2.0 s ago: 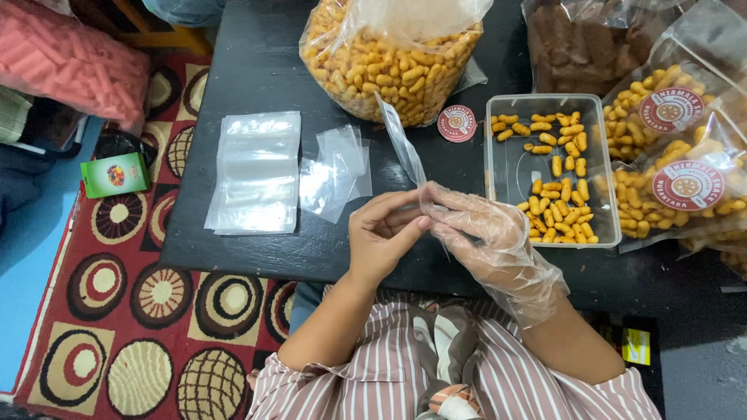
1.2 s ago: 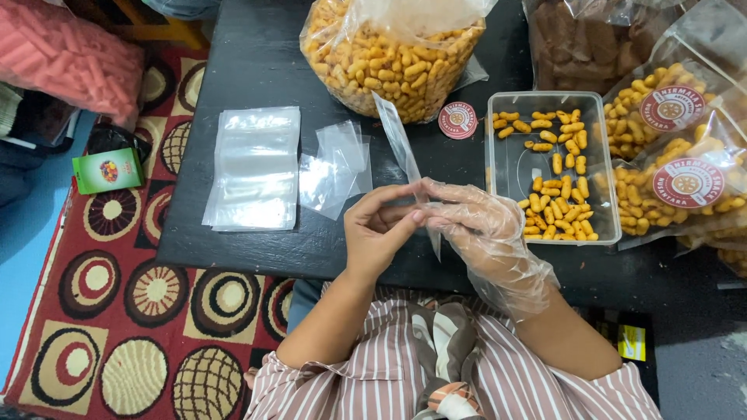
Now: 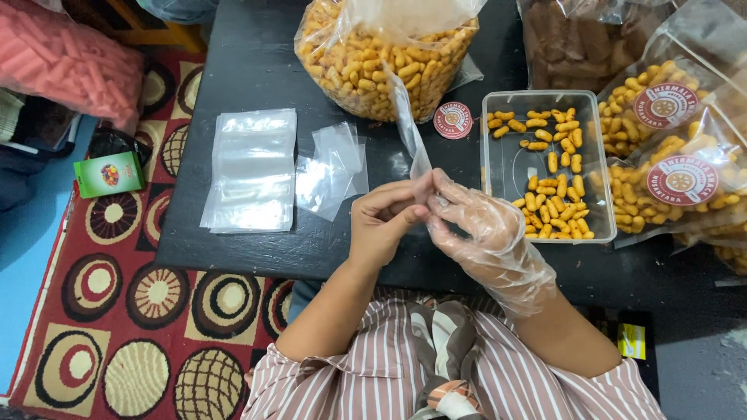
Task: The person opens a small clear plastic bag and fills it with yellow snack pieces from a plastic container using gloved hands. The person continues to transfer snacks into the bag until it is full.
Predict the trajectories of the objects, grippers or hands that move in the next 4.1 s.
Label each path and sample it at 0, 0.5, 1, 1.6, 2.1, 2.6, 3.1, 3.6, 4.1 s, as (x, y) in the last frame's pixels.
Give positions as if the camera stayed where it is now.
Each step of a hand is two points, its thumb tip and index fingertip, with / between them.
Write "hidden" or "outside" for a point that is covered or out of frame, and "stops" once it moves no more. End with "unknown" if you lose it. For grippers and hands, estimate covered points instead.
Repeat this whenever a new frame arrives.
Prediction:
small clear plastic bag: (414, 149) (412, 152) (418, 151) (411, 152) (407, 155) (393, 148) (385, 131) (364, 137) (353, 118)
left hand: (425, 208)/(418, 185) (430, 203)/(423, 180) (434, 212)/(425, 186) (428, 203)/(425, 192) (427, 205)/(424, 195) (428, 199)/(419, 184) (412, 168)/(403, 154) (416, 141)/(413, 133) (432, 154)/(429, 150)
right hand: (428, 214)/(431, 198) (435, 215)/(434, 205) (427, 215)/(432, 203) (427, 211)/(432, 194) (421, 211)/(428, 191) (422, 204)/(423, 188) (420, 174)/(412, 139) (442, 158)/(446, 159) (445, 153)/(422, 136)

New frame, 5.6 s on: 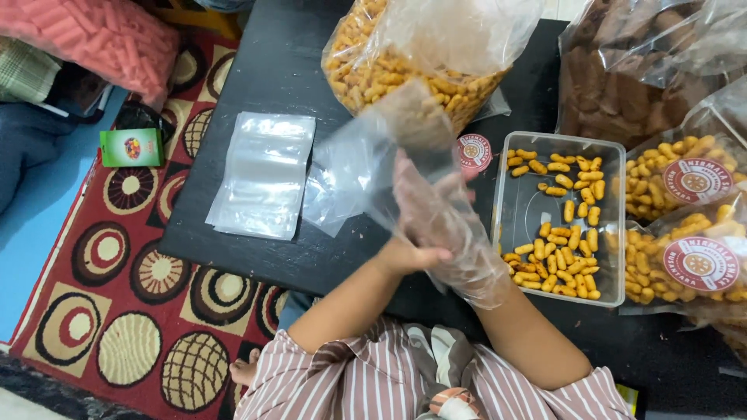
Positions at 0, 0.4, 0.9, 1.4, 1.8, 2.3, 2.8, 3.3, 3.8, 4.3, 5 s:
small clear plastic bag: (391, 152) (414, 200) (440, 194) (443, 201) (444, 212) (449, 203) (436, 200) (384, 162) (364, 128) (341, 121) (343, 116)
left hand: (474, 264)/(443, 171) (388, 264)/(351, 134) (454, 222)/(442, 131) (395, 154)/(410, 138) (409, 165)/(424, 139) (377, 150)/(383, 158) (394, 201)/(368, 108) (356, 206)/(364, 92) (360, 166)/(340, 111) (314, 151)/(319, 117) (318, 143)/(320, 123)
right hand: (408, 219)/(409, 165) (399, 225)/(394, 178) (455, 229)/(488, 163) (408, 213)/(413, 145) (412, 222)/(430, 151) (437, 232)/(454, 160) (411, 217)/(437, 152) (404, 209)/(410, 167) (494, 202)/(487, 177) (531, 288)/(548, 236) (542, 233)/(527, 217)

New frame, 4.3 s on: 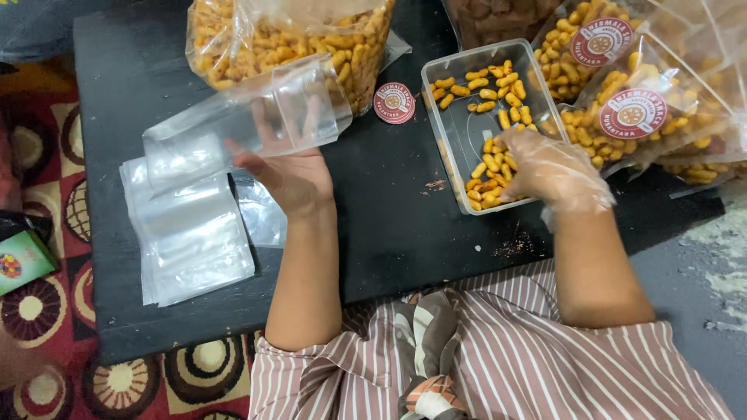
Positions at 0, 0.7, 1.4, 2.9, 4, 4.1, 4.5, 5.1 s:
small clear plastic bag: (247, 123) (248, 117) (241, 117) (270, 120) (315, 121) (318, 121) (322, 118) (312, 119)
bunch of yellow snack pieces: hidden hidden hidden hidden (475, 119) (453, 110) (384, 91) (280, 154)
left hand: (234, 169)/(219, 130) (235, 155)/(224, 137) (221, 148)/(222, 105) (250, 145)/(255, 109) (297, 140)/(299, 128) (302, 140)/(303, 129) (307, 145)/(342, 102) (293, 138)/(315, 99)
right hand: (508, 205)/(500, 151) (500, 148)/(479, 139) (562, 163)/(544, 173) (463, 151)/(457, 137) (466, 140)/(453, 120) (444, 122)/(429, 100) (375, 108)/(370, 88) (451, 82)/(440, 72)

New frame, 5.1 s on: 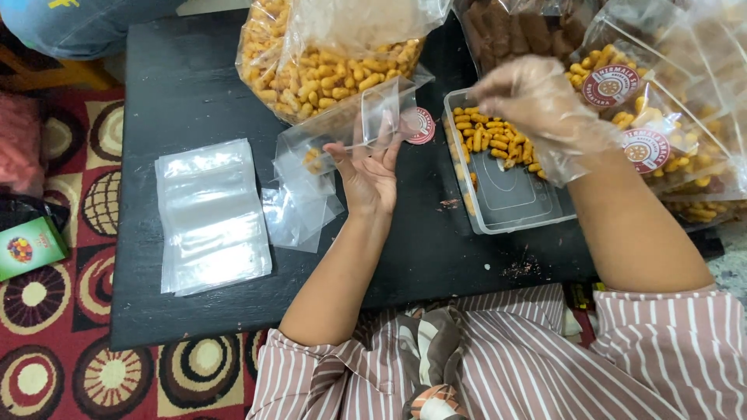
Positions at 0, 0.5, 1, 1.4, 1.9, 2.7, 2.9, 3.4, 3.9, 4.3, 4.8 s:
bunch of yellow snack pieces: hidden hidden hidden hidden (489, 163) (405, 99) (387, 120) hidden hidden hidden hidden
left hand: (328, 146)/(350, 114) (324, 145)/(343, 131) (325, 143)/(342, 121) (325, 144)/(341, 130) (327, 145)/(341, 139) (328, 154)/(342, 136) (322, 154)/(337, 142) (318, 150)/(332, 140) (316, 150)/(335, 140) (316, 151)/(335, 134) (315, 149)/(335, 133)
right hand: (478, 108)/(469, 99) (483, 155)/(476, 147) (483, 157)/(477, 153) (481, 173)/(468, 160) (494, 164)/(484, 166) (407, 120)/(393, 99) (414, 113)/(394, 89) (496, 211)/(465, 151) (476, 193)/(462, 166) (474, 194)/(468, 168) (472, 192)/(471, 176)

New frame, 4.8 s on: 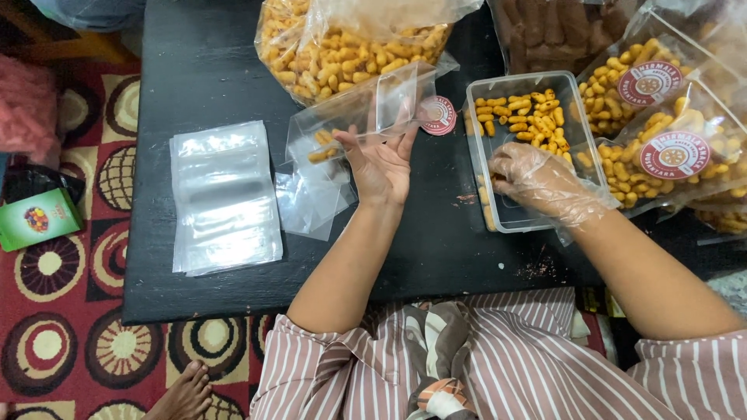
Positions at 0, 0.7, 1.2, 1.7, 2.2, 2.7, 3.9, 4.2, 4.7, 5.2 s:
bunch of yellow snack pieces: (497, 178) (504, 169) (508, 160) (443, 72) (439, 79) hidden hidden hidden hidden hidden
bunch of yellow snack pieces: hidden hidden hidden hidden hidden hidden (535, 135) (519, 98) (435, 88) hidden
left hand: (332, 135)/(352, 119) (333, 133)/(347, 126) (334, 135)/(350, 119) (349, 139)/(356, 118) (340, 143)/(366, 111) (340, 144)/(346, 121) (334, 138)/(361, 118) (344, 140)/(366, 109) (343, 142)/(372, 106) (337, 140)/(370, 98)
right hand: (490, 187)/(490, 171) (494, 178)/(496, 175) (500, 176)/(498, 169) (430, 109)/(432, 79) (430, 113)/(425, 74) (445, 94)/(429, 63) (526, 148)/(521, 136) (514, 112)/(505, 89) (432, 111)/(432, 69) (508, 130)/(498, 106)

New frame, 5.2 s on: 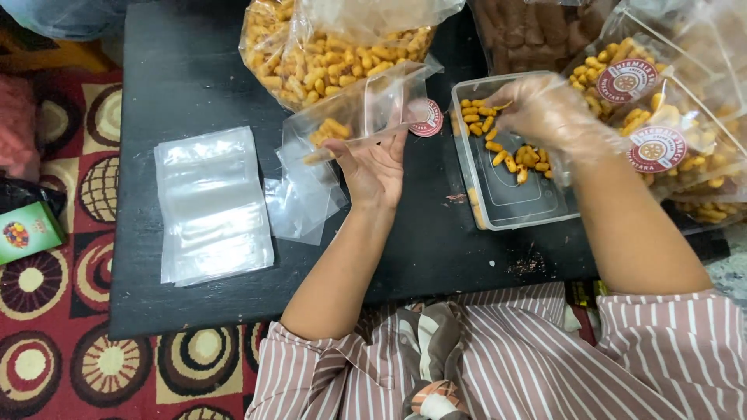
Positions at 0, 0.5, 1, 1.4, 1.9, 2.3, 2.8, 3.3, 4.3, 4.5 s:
small clear plastic bag: (356, 117) (357, 117) (358, 116) (356, 116) (359, 116) (360, 118) (358, 114) (359, 116) (371, 121) (369, 123)
bunch of yellow snack pieces: hidden hidden hidden hidden (446, 81) (384, 120) hidden hidden hidden hidden
bunch of yellow snack pieces: hidden hidden hidden hidden hidden hidden (521, 165) (516, 166) (438, 98) (415, 99)
left hand: (326, 144)/(357, 101) (321, 139)/(353, 108) (319, 137)/(365, 101) (319, 138)/(363, 101) (331, 144)/(360, 104) (332, 144)/(364, 101) (327, 143)/(361, 102) (325, 139)/(356, 108) (350, 145)/(385, 105) (342, 146)/(387, 112)
right hand: (494, 130)/(483, 106) (488, 151)/(475, 117) (482, 145)/(469, 135) (504, 140)/(489, 139) (442, 102)/(432, 75) (421, 89)/(410, 74) (523, 159)/(510, 130) (519, 172)/(508, 159) (444, 114)/(421, 95) (431, 111)/(416, 77)

